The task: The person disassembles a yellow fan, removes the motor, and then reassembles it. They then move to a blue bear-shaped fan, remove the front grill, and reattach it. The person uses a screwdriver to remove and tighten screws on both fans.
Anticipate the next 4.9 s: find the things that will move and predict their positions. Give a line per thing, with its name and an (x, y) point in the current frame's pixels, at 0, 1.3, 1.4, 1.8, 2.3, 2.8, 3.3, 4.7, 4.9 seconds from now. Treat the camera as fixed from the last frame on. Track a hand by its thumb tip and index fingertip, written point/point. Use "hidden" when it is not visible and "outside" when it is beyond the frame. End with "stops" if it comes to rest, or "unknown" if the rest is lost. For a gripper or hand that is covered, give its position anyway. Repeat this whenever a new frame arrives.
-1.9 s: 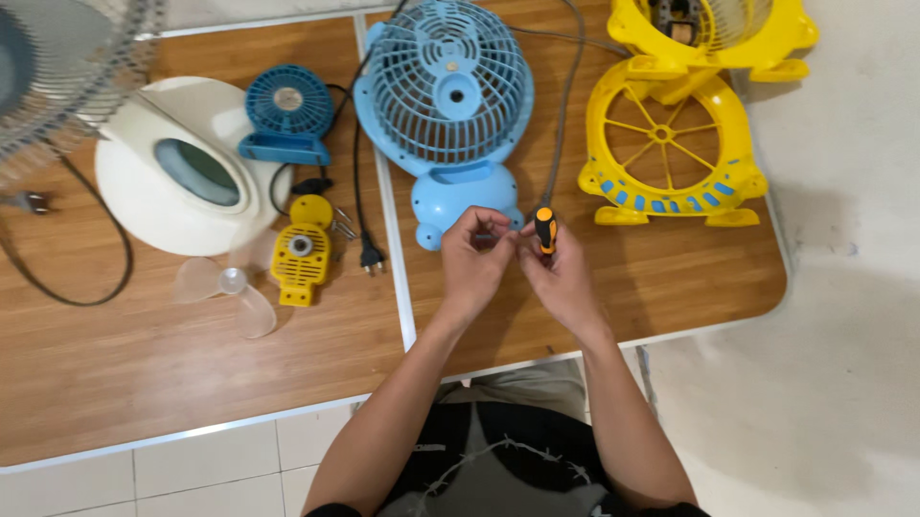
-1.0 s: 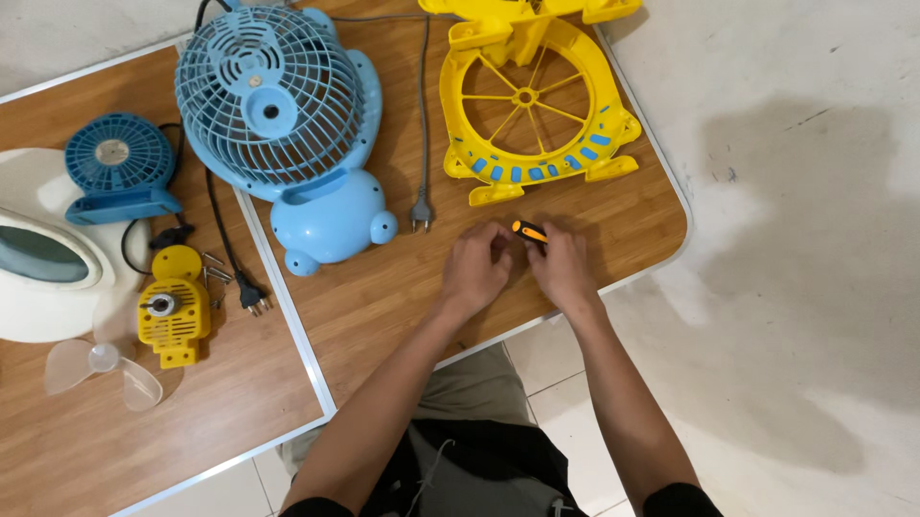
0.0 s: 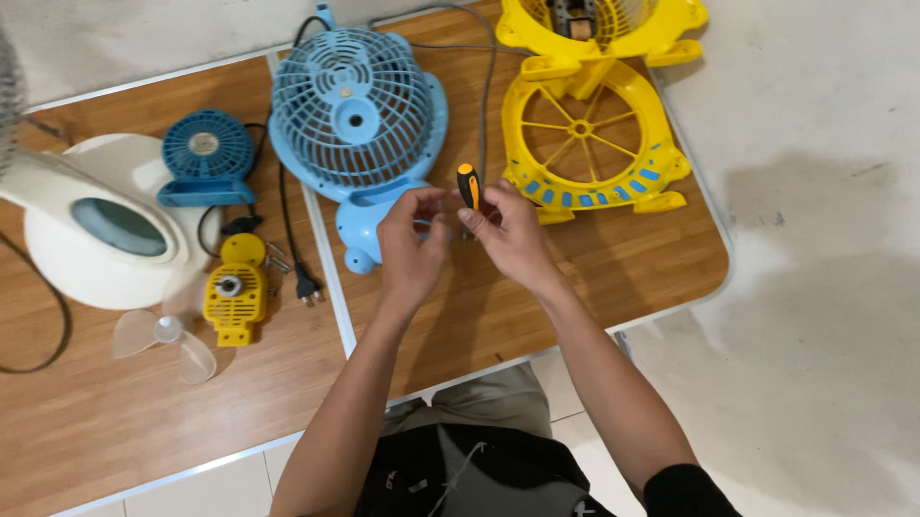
orange and black screwdriver: (469, 188) (455, 217) (453, 218) (461, 218) (458, 218) stops
left hand: (440, 215)/(440, 194) (448, 220)/(456, 185) (453, 217)/(462, 189) (457, 225)/(463, 201) (473, 226)/(456, 205) (456, 219)/(461, 197) (464, 217)/(450, 194) (453, 217)/(457, 199) (458, 217)/(449, 198)
right hand: (463, 213)/(462, 199) (460, 236)/(451, 218) (456, 235)/(449, 217) (459, 234)/(453, 219) (458, 233)/(458, 216) (463, 233)/(454, 215) (457, 235)/(456, 216) (451, 237)/(457, 209) (449, 232)/(450, 213)

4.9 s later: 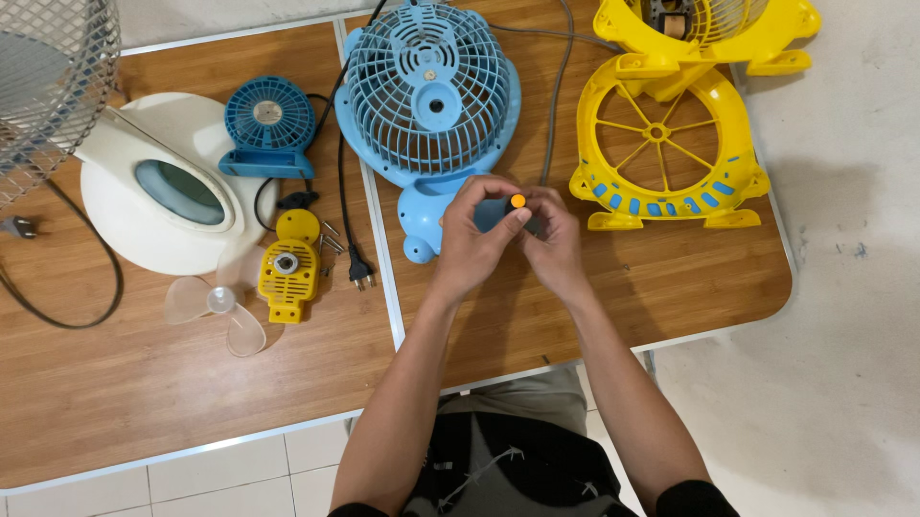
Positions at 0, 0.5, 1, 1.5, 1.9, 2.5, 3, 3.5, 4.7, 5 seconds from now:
left hand: (526, 211)/(519, 190) (516, 206)/(522, 190) (521, 206)/(510, 180) (523, 209)/(510, 189) (510, 205)/(526, 180) (531, 210)/(505, 195) (530, 209)/(510, 191) (508, 204)/(524, 185) (525, 216)/(508, 188) (507, 204)/(516, 178)

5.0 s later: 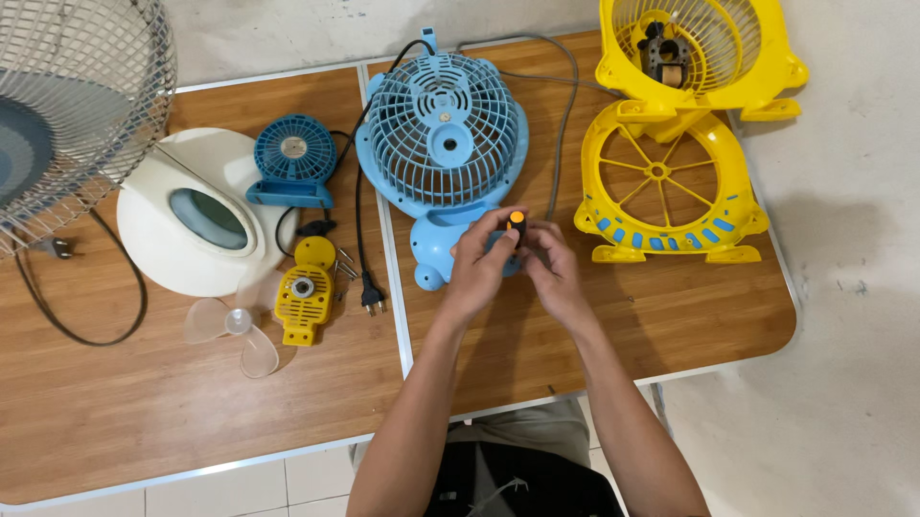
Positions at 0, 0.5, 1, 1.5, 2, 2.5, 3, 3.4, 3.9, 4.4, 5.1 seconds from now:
orange and black screwdriver: (516, 225) (507, 224) (501, 223) (493, 221) (491, 220) (498, 222) (602, 229) (651, 242) (650, 248) (592, 225) (435, 242)
small metal screw: hidden hidden hidden hidden (519, 262) (527, 259) (627, 257) (658, 274) (650, 276) (645, 282) (638, 291)
left hand: (513, 233)/(521, 209) (511, 227)/(512, 209) (505, 228)/(506, 211) (498, 226)/(499, 211) (495, 227)/(496, 213) (502, 228)/(504, 213) (606, 239)/(606, 223) (653, 253)/(652, 236) (653, 257)/(652, 243) (594, 237)/(594, 221) (426, 226)/(428, 221)
right hand: (520, 252)/(513, 238) (512, 263)/(521, 249) (509, 263)/(521, 246) (510, 269)/(511, 244) (514, 262)/(527, 254) (526, 255)/(545, 254) (631, 259)/(645, 258) (655, 276)/(672, 278) (646, 274)/(662, 275) (619, 240)/(627, 228) (470, 261)/(493, 200)

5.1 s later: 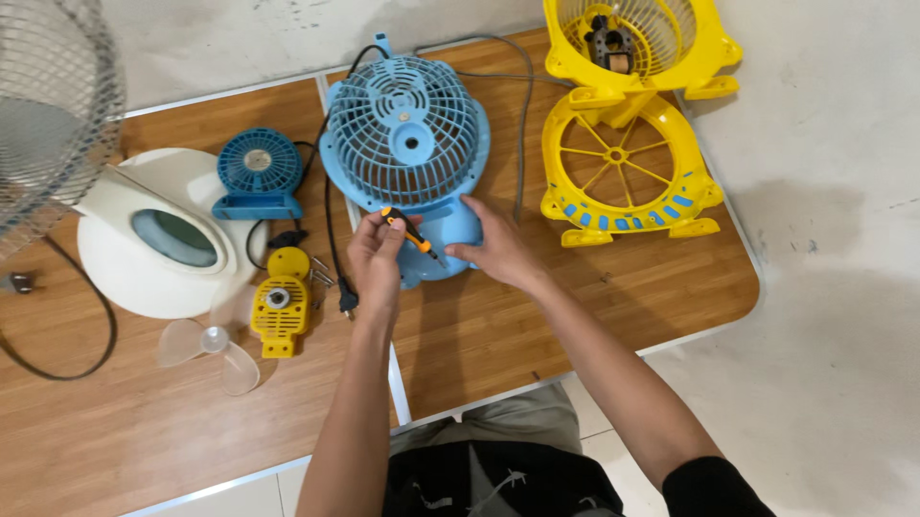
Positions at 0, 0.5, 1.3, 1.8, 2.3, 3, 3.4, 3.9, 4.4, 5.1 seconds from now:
orange and black screwdriver: (410, 234) (412, 253) (493, 219) (488, 223) (489, 228) (494, 222) (468, 208) (360, 230) (366, 247) (373, 253)
light blue bear-shaped fan: (410, 161) (411, 175) (418, 181) (418, 181) (418, 181) (418, 181) (418, 181) (418, 180) (414, 183) (407, 185)
left hand: (399, 219)/(401, 214) (401, 244)/(406, 235) (496, 227)/(493, 204) (492, 231)/(493, 200) (489, 222)/(498, 201) (495, 234)/(496, 201) (469, 221)/(467, 189) (364, 236)/(356, 211) (372, 257)/(363, 231) (380, 260)/(371, 235)
right hand: (446, 251)/(464, 191) (454, 273)/(466, 219) (496, 237)/(490, 224) (497, 242)/(488, 226) (489, 244)/(485, 223) (505, 242)/(491, 226) (481, 232)/(467, 217) (401, 281)/(397, 244) (401, 288)/(397, 260) (403, 287)/(397, 260)

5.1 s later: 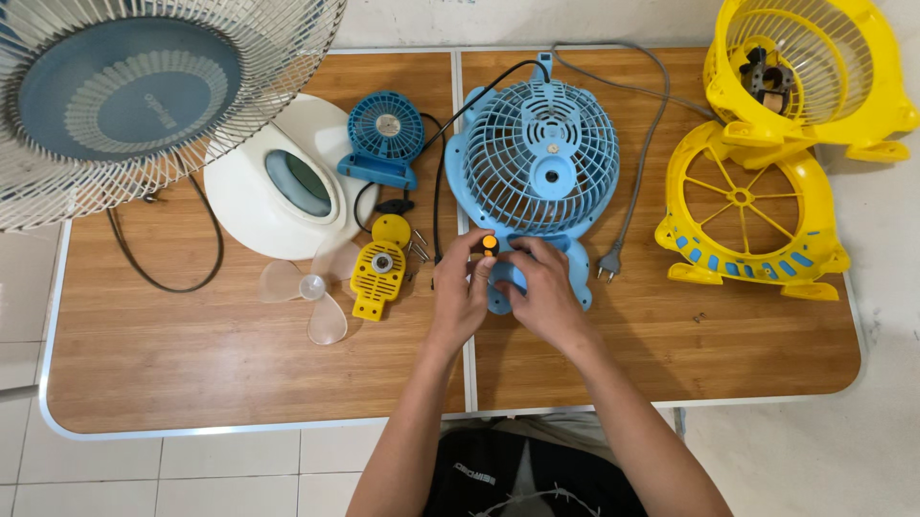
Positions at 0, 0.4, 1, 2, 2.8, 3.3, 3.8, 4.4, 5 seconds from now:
orange and black screwdriver: (489, 247) (500, 251) (502, 248) (463, 242) (481, 257) (479, 255) (483, 250) (484, 253) (468, 248)
light blue bear-shaped fan: (535, 188) (537, 188) (537, 188) (541, 191) (535, 187) (546, 190) (556, 192) stops
left hand: (492, 255)/(491, 230) (502, 262)/(496, 238) (496, 259)/(506, 225) (466, 248)/(468, 230) (524, 264)/(476, 241) (531, 270)/(473, 240) (528, 268)/(481, 237) (528, 268)/(478, 238) (514, 267)/(464, 232)
right hand: (499, 286)/(501, 258) (500, 270)/(506, 244) (502, 264)/(496, 245) (537, 264)/(540, 249) (552, 273)/(582, 232) (550, 283)/(585, 239) (549, 291)/(581, 248) (549, 293)/(575, 256) (535, 290)/(567, 252)

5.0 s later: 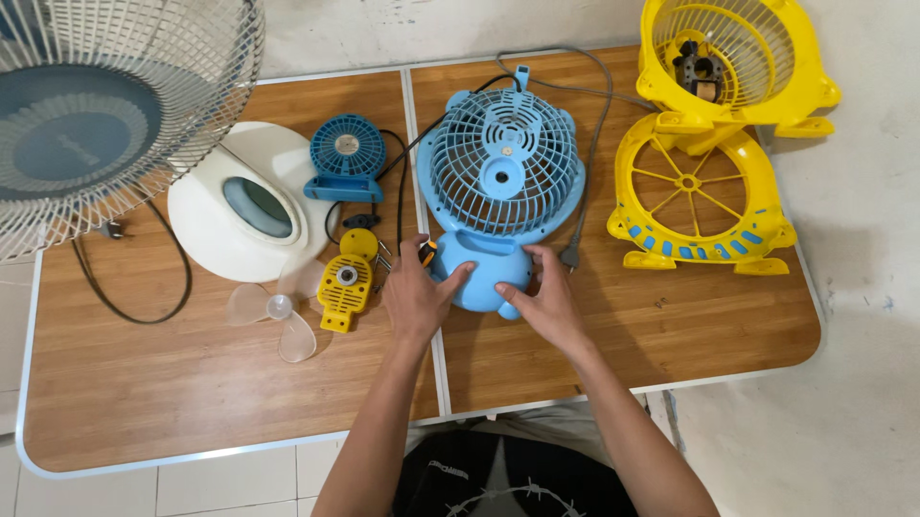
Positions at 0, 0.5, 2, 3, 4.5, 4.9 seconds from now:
light blue bear-shaped fan: (499, 191) (485, 189) (483, 190) (498, 192) (478, 201) (478, 201)
left hand: (473, 268)/(423, 239) (459, 266)/(419, 245) (491, 281)/(494, 246) (469, 292)/(481, 252) (382, 206)/(320, 158) (368, 190)/(310, 162)
right hand: (496, 289)/(526, 249) (476, 284)/(505, 246) (548, 227)/(569, 158) (540, 242)/(587, 164) (400, 167)/(397, 164) (393, 168)/(393, 170)

